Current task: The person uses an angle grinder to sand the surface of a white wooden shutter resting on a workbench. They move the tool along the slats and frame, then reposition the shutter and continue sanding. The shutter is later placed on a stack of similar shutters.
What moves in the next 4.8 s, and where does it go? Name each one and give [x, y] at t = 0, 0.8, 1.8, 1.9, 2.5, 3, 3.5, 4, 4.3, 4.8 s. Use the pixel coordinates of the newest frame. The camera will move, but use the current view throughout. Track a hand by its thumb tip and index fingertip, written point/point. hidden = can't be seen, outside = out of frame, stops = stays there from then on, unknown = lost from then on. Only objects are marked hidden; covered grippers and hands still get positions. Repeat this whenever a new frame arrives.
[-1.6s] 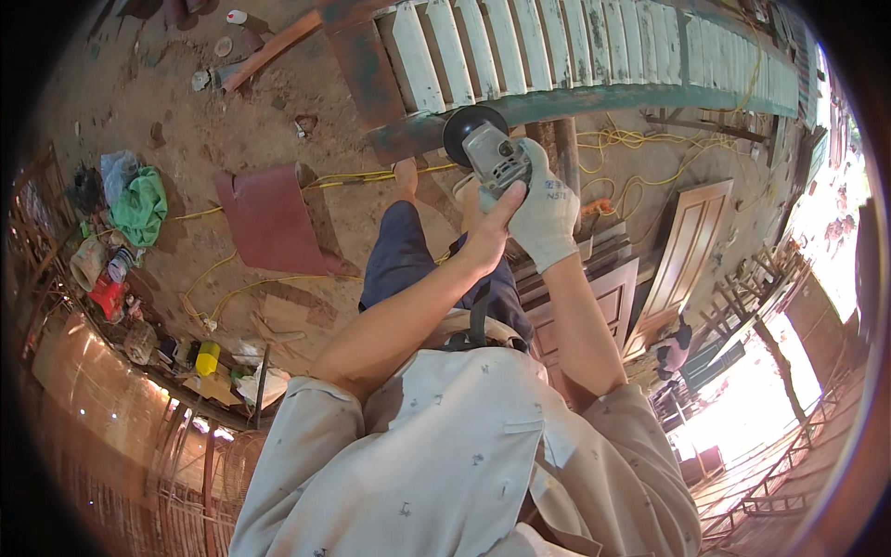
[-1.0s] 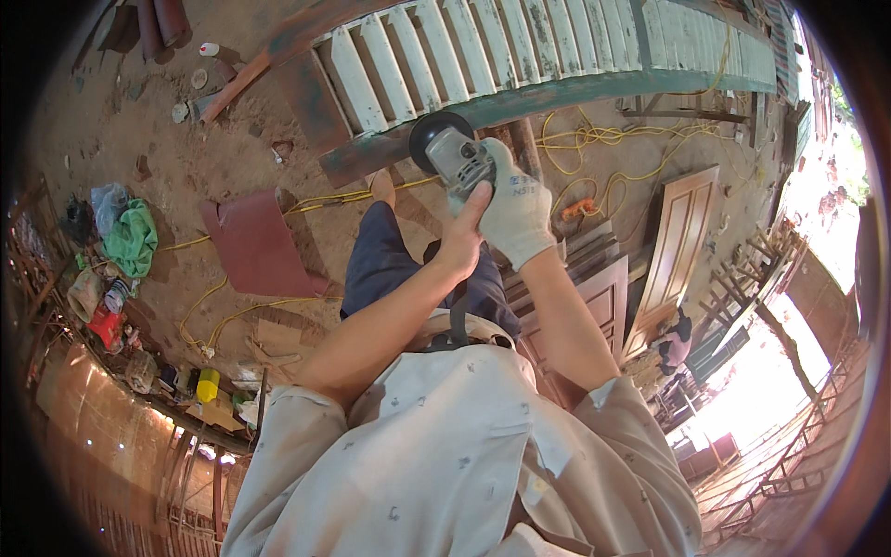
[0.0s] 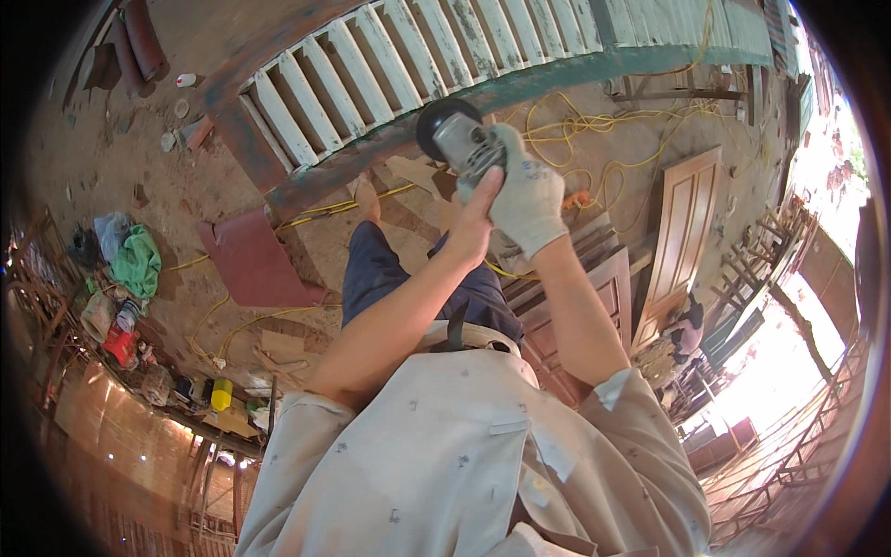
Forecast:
angle grinder: [464, 142] [537, 111] [644, 141] [630, 138] [383, 198] [360, 189] [483, 131] [586, 95] [571, 102] [634, 84]
left hand: [492, 169]/[502, 159] [563, 140]/[566, 144] [541, 149]/[526, 97] [470, 172]/[451, 119] [408, 244]/[434, 216] [377, 208]/[402, 184] [505, 152]/[518, 140] [613, 120]/[604, 112] [596, 127]/[589, 117] [656, 112]/[650, 113]
right hand: [476, 180]/[502, 128] [543, 147]/[569, 109] [640, 143]/[649, 129] [627, 151]/[633, 129] [399, 232]/[403, 168] [387, 214]/[383, 158] [511, 161]/[512, 110] [602, 128]/[610, 87] [594, 132]/[597, 93] [643, 115]/[653, 87]

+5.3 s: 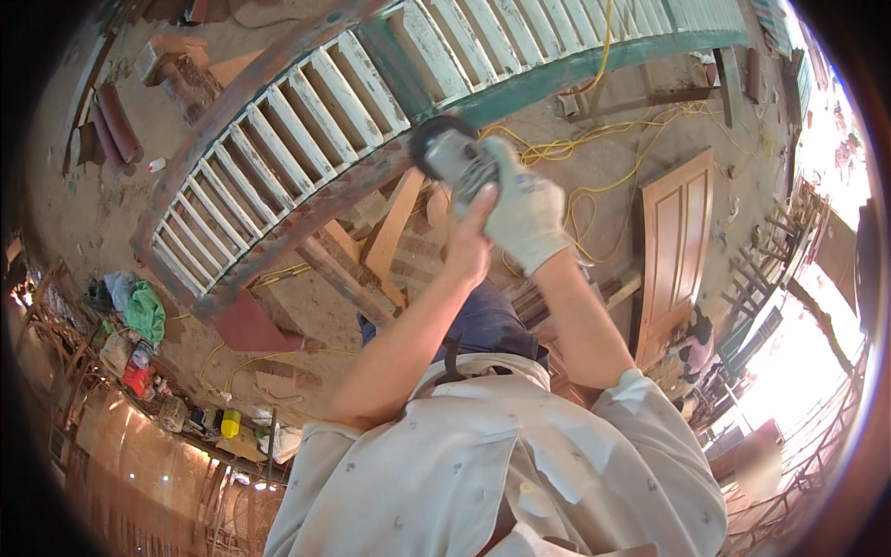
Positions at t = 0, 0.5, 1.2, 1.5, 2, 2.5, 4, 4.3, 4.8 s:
angle grinder: [458, 159] [621, 191] [672, 244] [688, 205] [689, 130] [536, 138] [464, 161] [455, 165] [482, 148]
left hand: [478, 184]/[497, 174] [582, 264]/[567, 239] [412, 307]/[383, 279] [424, 292]/[398, 266] [561, 210]/[548, 192] [561, 162]/[574, 151] [491, 182]/[501, 163] [480, 188]/[490, 167] [508, 172]/[517, 154]
right hand: [479, 195]/[491, 146] [612, 206]/[630, 180] [709, 236]/[684, 215] [716, 198]/[688, 173] [687, 131]/[680, 102] [554, 180]/[554, 115] [489, 196]/[487, 135] [485, 198]/[478, 140] [506, 186]/[505, 126]

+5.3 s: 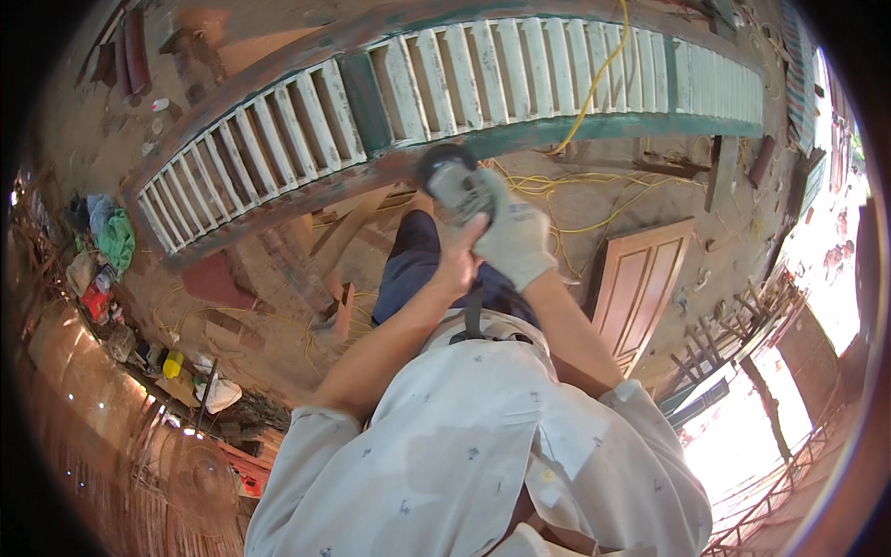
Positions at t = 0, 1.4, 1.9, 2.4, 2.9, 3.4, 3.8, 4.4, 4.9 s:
angle grinder: [458, 187] [619, 202] [677, 268] [737, 307] [759, 330] [746, 191] [629, 159] [482, 183] [503, 167]
yellow power cord: [590, 92] [590, 92] [612, 79] [806, 217] [678, 203] stops
left hand: [478, 215]/[492, 201] [558, 234]/[558, 232] [572, 118]/[546, 114] [807, 158]/[805, 168] [654, 185]/[679, 160] [497, 169]/[491, 116] [570, 214]/[555, 196] [494, 203]/[511, 187] [517, 190]/[525, 175]
right hand: [471, 223]/[485, 178] [601, 228]/[638, 200] [671, 271]/[684, 263] [740, 308]/[740, 302] [767, 317]/[770, 311] [746, 189]/[755, 171] [628, 192]/[646, 145] [504, 212]/[505, 161] [521, 199]/[527, 148]

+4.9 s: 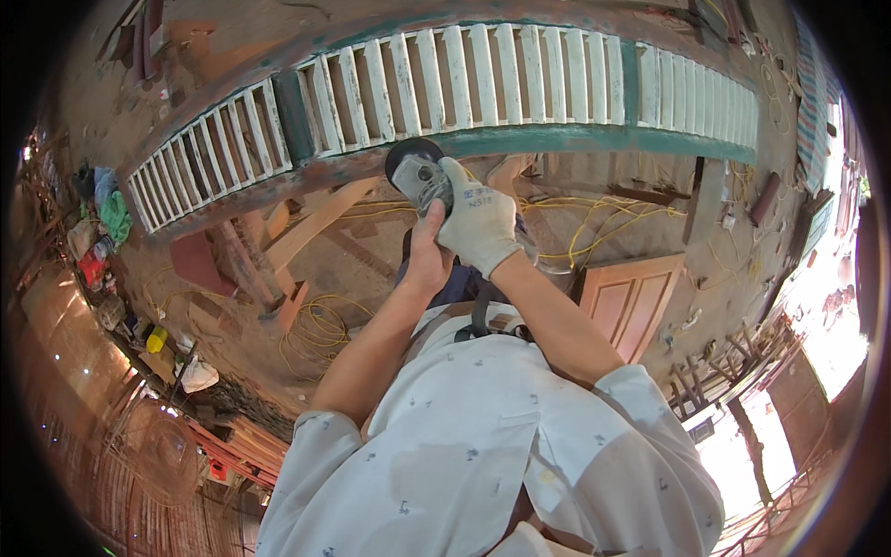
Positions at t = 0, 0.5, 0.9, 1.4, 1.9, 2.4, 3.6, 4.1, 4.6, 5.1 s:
angle grinder: [423, 180] [506, 170] [475, 173] [547, 168] [569, 167] [506, 176] [614, 165] [582, 171] [623, 169] [701, 193]
left hand: [434, 203]/[452, 189] [520, 198]/[530, 195] [490, 197]/[507, 191] [568, 196]/[571, 197] [588, 194]/[591, 197] [526, 199]/[536, 193] [633, 190]/[627, 192] [600, 196]/[601, 192] [633, 193]/[631, 196] [683, 212]/[675, 190]
right hand: [436, 213]/[451, 161] [505, 207]/[529, 162] [488, 207]/[505, 160] [545, 205]/[572, 166] [568, 199]/[595, 165] [524, 208]/[538, 166] [616, 198]/[634, 168] [593, 200]/[607, 168] [633, 202]/[644, 175] [693, 206]/[707, 203]

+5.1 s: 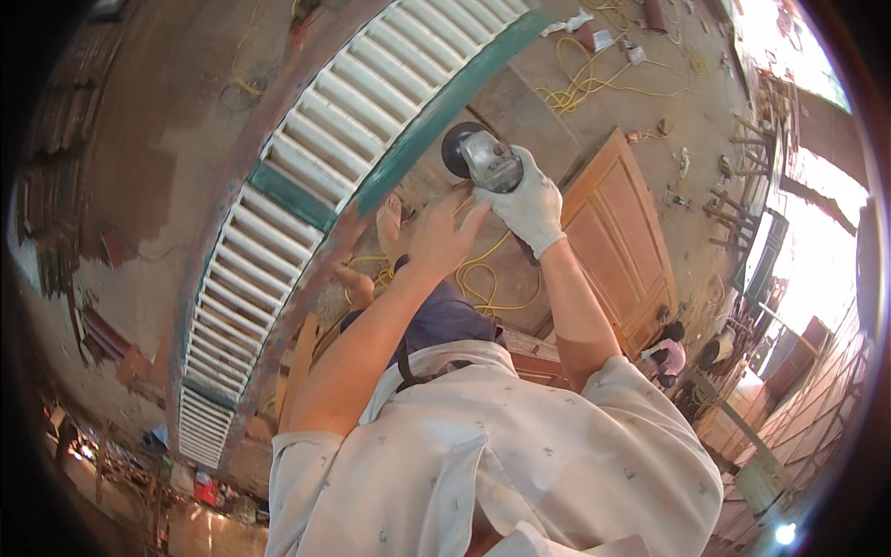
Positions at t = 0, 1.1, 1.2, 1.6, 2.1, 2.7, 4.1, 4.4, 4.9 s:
angle grinder: [487, 160] [371, 288] [356, 305] [292, 368] [370, 258] [425, 228] [428, 185] [384, 239] [452, 163]
left hand: [477, 210]/[460, 185] [311, 382]/[275, 367] [315, 393]/[280, 381] [350, 410]/[347, 405] [335, 404]/[331, 393] [317, 395]/[314, 382] [452, 204]/[468, 198] [413, 250]/[430, 236] [478, 185]/[491, 189]
right hand: [481, 193]/[512, 154] [377, 322]/[388, 266] [364, 337]/[369, 282] [318, 387]/[297, 348] [366, 295]/[385, 247] [414, 266]/[444, 218] [443, 218]/[447, 166] [414, 258]/[400, 213] [460, 198]/[471, 149]

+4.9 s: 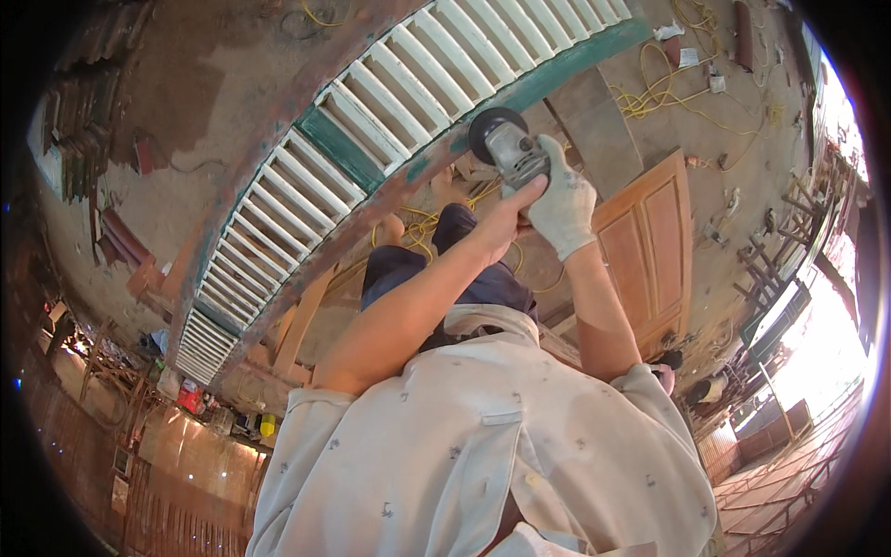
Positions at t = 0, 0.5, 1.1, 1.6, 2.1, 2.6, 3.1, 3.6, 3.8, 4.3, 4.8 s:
angle grinder: [512, 152] [509, 144] [511, 145] [604, 128] [406, 219] [469, 177] [472, 173] [616, 106] [570, 126] [509, 140] [591, 87]
left hand: [534, 182]/[544, 186] [535, 168]/[549, 173] [542, 166]/[551, 168] [495, 200]/[491, 144] [409, 275]/[405, 263] [376, 275]/[372, 266] [390, 263]/[386, 253] [565, 206]/[560, 189] [573, 162]/[583, 156] [530, 160]/[542, 146] [615, 107]/[610, 107]
right hand: [512, 190]/[536, 143] [525, 181]/[537, 131] [538, 180]/[541, 130] [589, 153]/[623, 123] [421, 254]/[432, 197] [470, 214]/[494, 159] [475, 210]/[499, 155] [614, 140]/[635, 98] [579, 163]/[592, 112] [536, 167]/[532, 121] [608, 119]/[612, 78]

